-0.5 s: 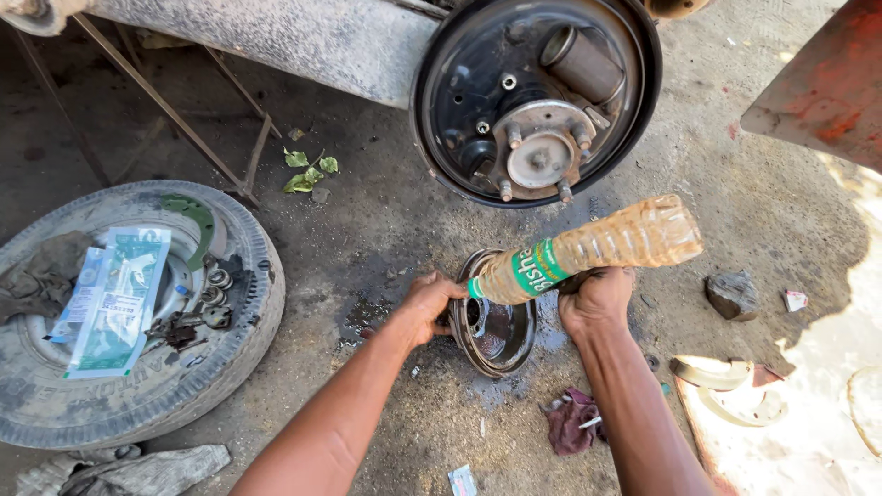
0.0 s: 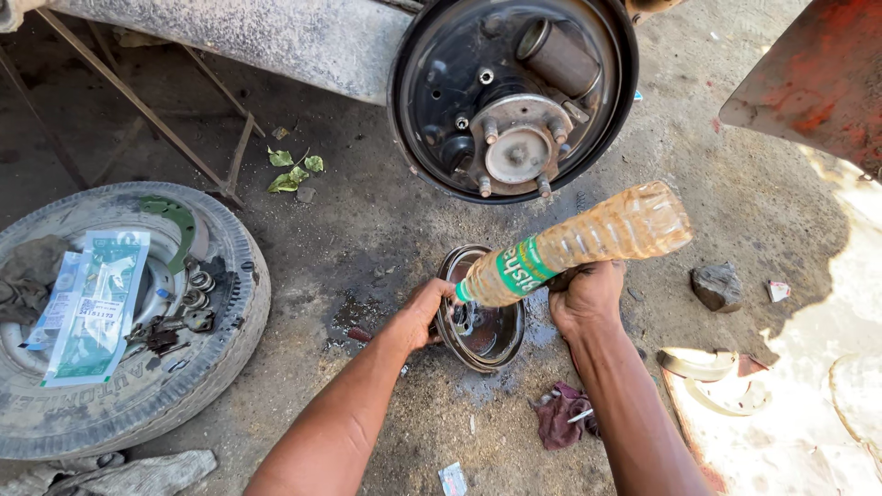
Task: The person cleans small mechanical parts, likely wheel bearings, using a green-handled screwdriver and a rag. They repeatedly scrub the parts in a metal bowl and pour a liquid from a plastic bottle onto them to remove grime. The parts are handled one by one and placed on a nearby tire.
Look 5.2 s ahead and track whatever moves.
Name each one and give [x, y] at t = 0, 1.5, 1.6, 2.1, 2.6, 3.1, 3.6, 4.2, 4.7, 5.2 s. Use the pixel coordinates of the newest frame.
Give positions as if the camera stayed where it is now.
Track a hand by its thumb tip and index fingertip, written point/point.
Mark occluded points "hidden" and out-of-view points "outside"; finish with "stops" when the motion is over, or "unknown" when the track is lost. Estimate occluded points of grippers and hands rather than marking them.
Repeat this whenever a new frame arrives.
plastic bottle with green label: [573, 245] [603, 233] [606, 233] [599, 223] [595, 220] [575, 235] [588, 233] [585, 227] [562, 225] [601, 228]
bowl-shaped metal brake drum: [481, 311] [492, 276] [489, 278] [491, 289] [489, 289] [494, 292] [491, 291] [491, 298] [485, 310] [462, 307]
left hand: [456, 295]/[461, 305] [479, 283]/[448, 268] [470, 276]/[438, 267] [473, 262]/[467, 271] [470, 272]/[468, 283] [470, 270]/[472, 284] [482, 291]/[449, 268] [459, 314]/[442, 264] [465, 306]/[448, 273] [474, 272]/[455, 289]
right hand: [588, 231]/[585, 230] [614, 220]/[625, 209] [617, 221]/[631, 212] [610, 212]/[634, 207] [594, 210]/[596, 201] [576, 220]/[577, 208] [590, 223]/[589, 215] [588, 217]/[588, 207] [564, 206]/[566, 194] [631, 221]/[607, 204]

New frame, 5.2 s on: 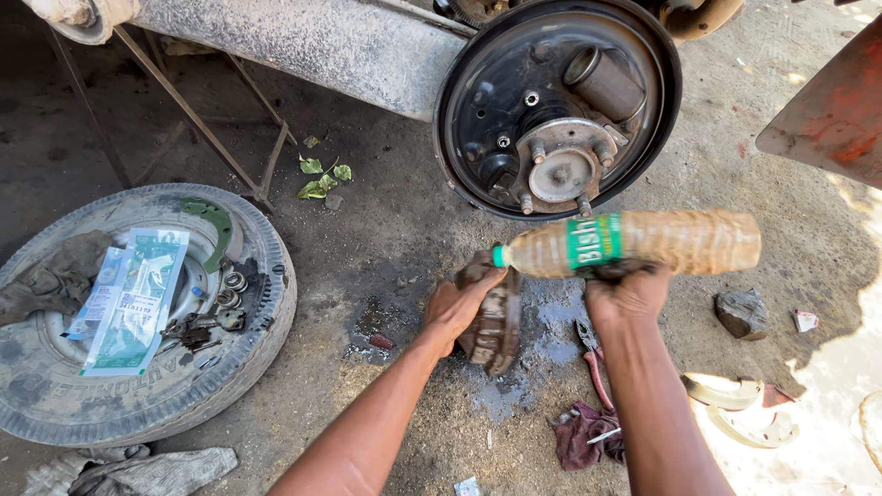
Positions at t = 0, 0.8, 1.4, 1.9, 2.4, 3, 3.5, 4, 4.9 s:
plastic bottle with green label: [631, 244] [666, 233] [641, 219] [617, 244] [587, 247] [565, 256] [568, 258] [587, 276] [653, 255]
bowl-shaped metal brake drum: [488, 314] [492, 344] [515, 333] [496, 322] [493, 315] [482, 317] [460, 299] [439, 308] [457, 306]
left hand: [502, 280]/[481, 296] [459, 304]/[466, 316] [447, 303]/[490, 322] [436, 305]/[475, 319] [430, 302]/[478, 308] [427, 292]/[461, 284] [415, 283]/[432, 287] [417, 280]/[431, 296] [410, 287]/[436, 299]
right hand: [662, 238]/[639, 220] [760, 223]/[729, 192] [725, 213]/[696, 178] [657, 230]/[657, 217] [623, 235]/[622, 221] [614, 240]/[616, 227] [598, 237]/[607, 223] [625, 255]/[629, 239] [691, 236]/[697, 221]

